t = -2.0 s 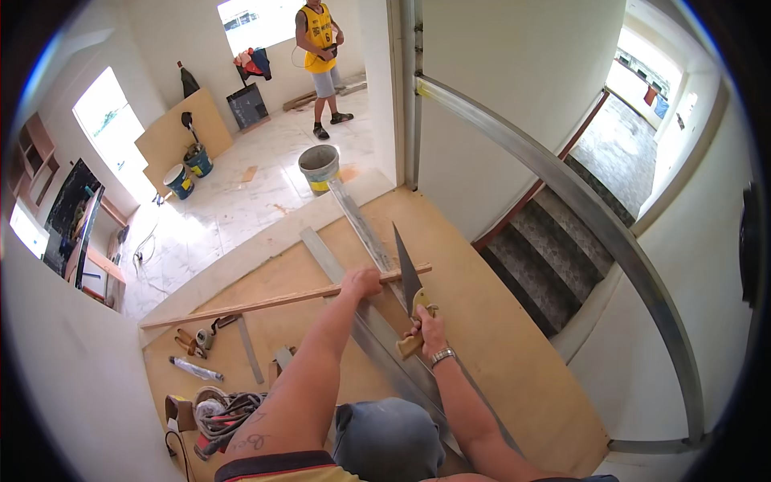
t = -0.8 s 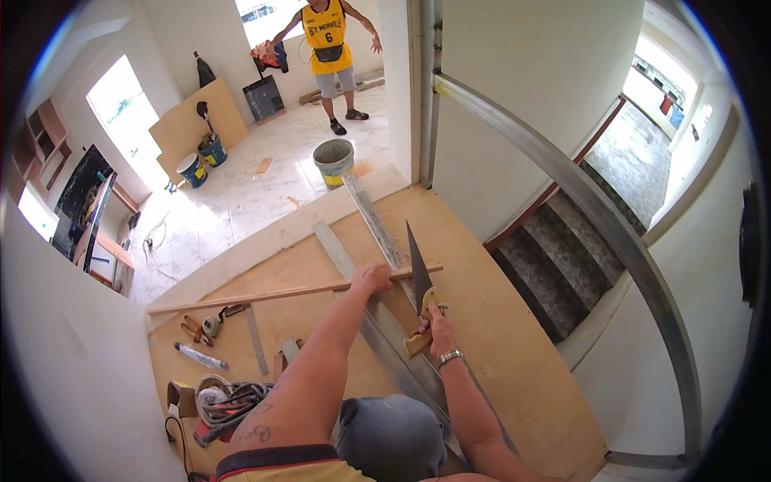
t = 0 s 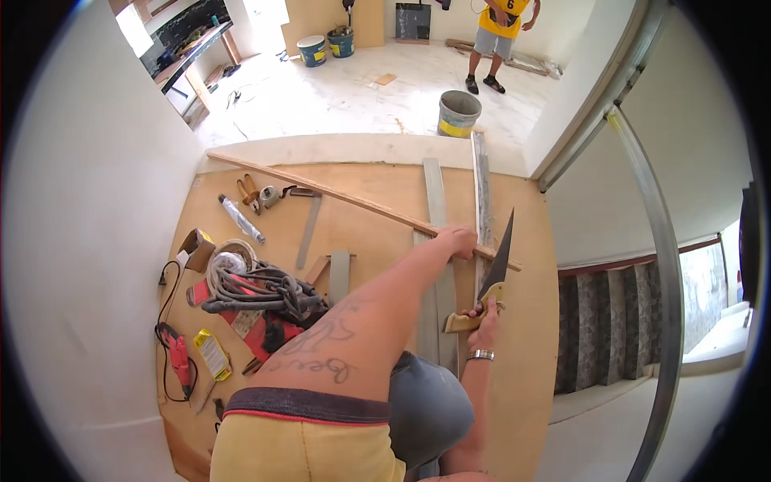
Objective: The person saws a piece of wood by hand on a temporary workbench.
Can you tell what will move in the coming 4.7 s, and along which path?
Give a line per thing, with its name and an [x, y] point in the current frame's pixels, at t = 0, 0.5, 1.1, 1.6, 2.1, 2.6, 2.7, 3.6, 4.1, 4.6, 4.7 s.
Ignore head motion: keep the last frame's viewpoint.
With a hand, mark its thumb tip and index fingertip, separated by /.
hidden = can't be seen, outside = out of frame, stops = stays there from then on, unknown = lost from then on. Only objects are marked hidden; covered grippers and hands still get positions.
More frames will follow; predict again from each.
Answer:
hand saw with yellowish handle: [494, 277] [492, 300] [492, 301] [495, 289] [487, 306] [489, 307] [483, 310] [489, 298] [496, 291] [495, 291] [487, 308]
long thin wooden strip: [367, 206] [392, 214] [392, 210] stops
right hand: [492, 296]/[485, 303] [487, 317]/[484, 323] [488, 323]/[484, 329] [492, 306]/[489, 311] [483, 326]/[480, 333] [484, 327]/[480, 333] [481, 328]/[478, 334] [488, 315]/[484, 322] [493, 309]/[489, 317] [490, 311]/[486, 317] [484, 324]/[481, 329]

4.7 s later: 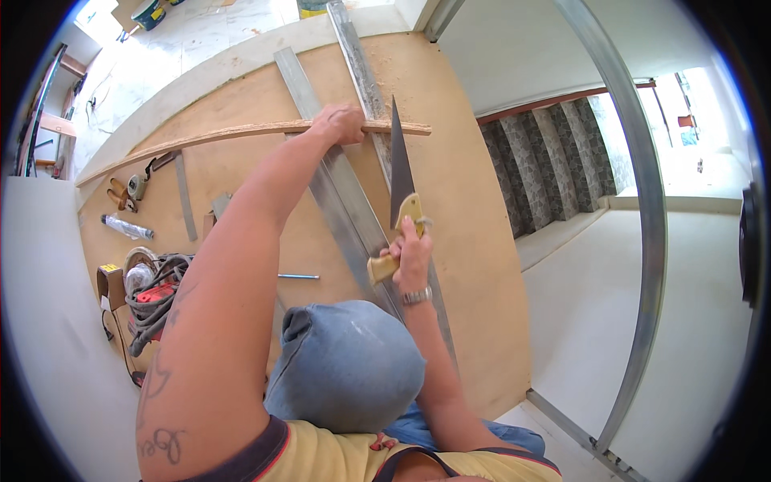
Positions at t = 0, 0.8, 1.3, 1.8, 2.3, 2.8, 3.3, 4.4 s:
hand saw with yellowish handle: [402, 190] [404, 164] [402, 172] [402, 173] [403, 172] [403, 174] [397, 192] [405, 175]
right hand: [406, 210]/[406, 216] [407, 188]/[407, 196] [407, 196]/[406, 204] [405, 194]/[405, 203] [407, 192]/[405, 201] [404, 199]/[402, 208] [402, 214]/[401, 223] [408, 198]/[407, 206]

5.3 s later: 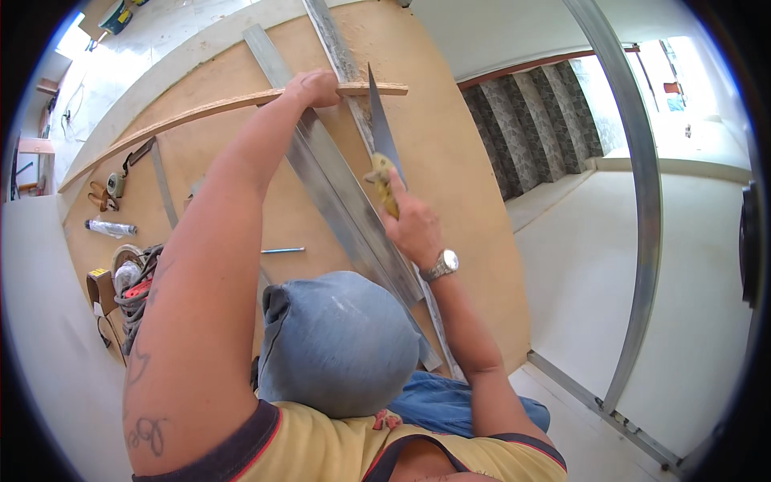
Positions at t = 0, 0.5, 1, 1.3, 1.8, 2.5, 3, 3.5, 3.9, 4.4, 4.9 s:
hand saw with yellowish handle: [384, 152] [377, 176] [378, 142] [376, 152] [380, 134] [385, 135] [375, 135] [388, 136] [381, 133] [370, 149] [369, 160]
long thin wooden strip: [225, 104] [229, 105] [229, 105] [226, 104] [212, 111] [204, 115] [215, 109] [215, 109] [215, 109] [227, 105] [227, 105]
left hand: [334, 94]/[329, 91] [333, 97]/[330, 90] [334, 98]/[330, 92] [334, 99]/[329, 94] [336, 105]/[334, 97] [339, 105]/[340, 98] [306, 54]/[302, 49] unknown
right hand: [389, 205]/[406, 164] [383, 243]/[385, 192] [380, 214]/[383, 164] [380, 221]/[381, 172] [377, 198]/[386, 152] [386, 200]/[391, 152] [380, 198]/[384, 152] [394, 199]/[397, 154] [376, 198]/[382, 151] [373, 216]/[375, 165] [371, 227]/[375, 174]

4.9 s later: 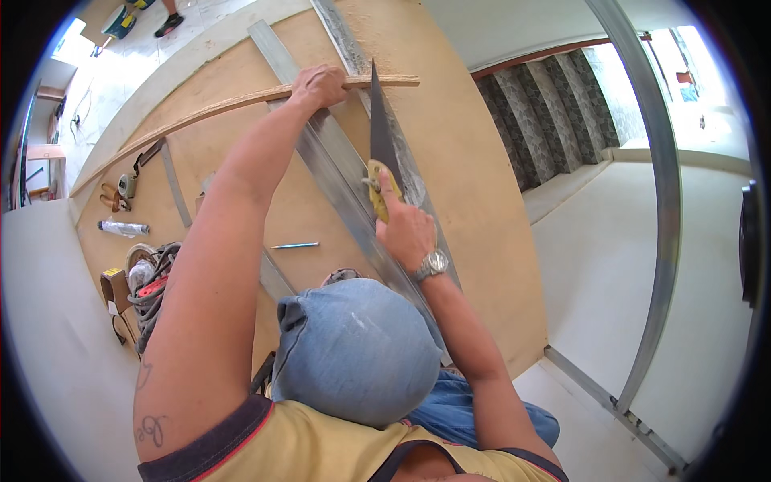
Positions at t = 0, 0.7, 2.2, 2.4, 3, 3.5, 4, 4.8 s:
hand saw with yellowish handle: [382, 153] [390, 129] [379, 152] [377, 147] [399, 121] [379, 151] [394, 117] [373, 161]
right hand: [386, 221]/[388, 167] [386, 204]/[390, 151] [384, 216]/[386, 164] [382, 220]/[387, 168] [395, 190]/[395, 140] [387, 220]/[386, 169] [394, 192]/[397, 138] [383, 222]/[385, 170]

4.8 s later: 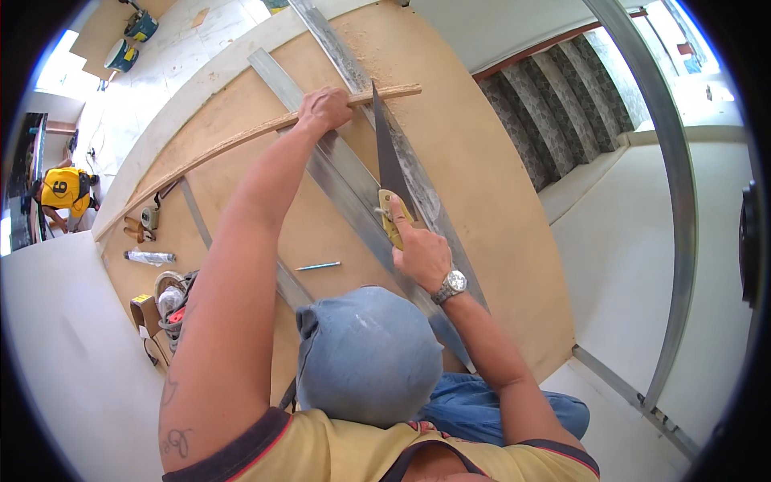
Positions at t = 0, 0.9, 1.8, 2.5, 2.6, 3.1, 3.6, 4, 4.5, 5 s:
hand saw with yellowish handle: [389, 178] [406, 127] [396, 148] [392, 143] [386, 176] [398, 132] [390, 154] [389, 130] [391, 177] [400, 135]
long thin wooden strip: [247, 135] [258, 129] [258, 133] [259, 133] [251, 136] [260, 132] [253, 135] [254, 135] [249, 138] [264, 130]
right hand: [403, 237]/[402, 186] [408, 195]/[409, 143] [402, 218]/[398, 167] [398, 217]/[393, 166] [398, 230]/[393, 180] [402, 205]/[400, 157] [402, 225]/[398, 174] [398, 193]/[392, 146] [404, 241]/[398, 192] [404, 205]/[400, 157]

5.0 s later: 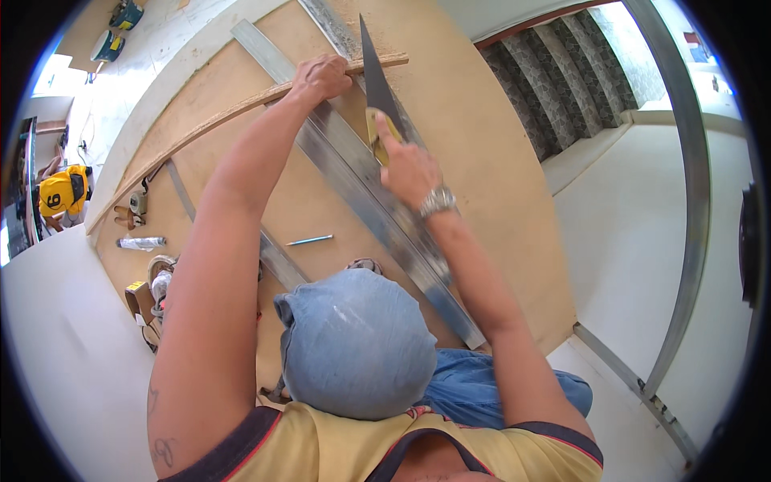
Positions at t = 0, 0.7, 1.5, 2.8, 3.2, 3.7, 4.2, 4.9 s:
hand saw with yellowish handle: [378, 101] [375, 96] [381, 94] [377, 119] [371, 121] [365, 131] [372, 98] [372, 93]
long thin wooden strip: [236, 110] [233, 111] [236, 109] [222, 118] [228, 115] [221, 118] [227, 115] [231, 114]
right hand: [388, 174]/[380, 123] [389, 170]/[382, 119] [393, 168]/[384, 116] [398, 181]/[388, 128] [392, 191]/[382, 136] [388, 195]/[374, 143] [391, 163]/[381, 115] [385, 158]/[376, 109]

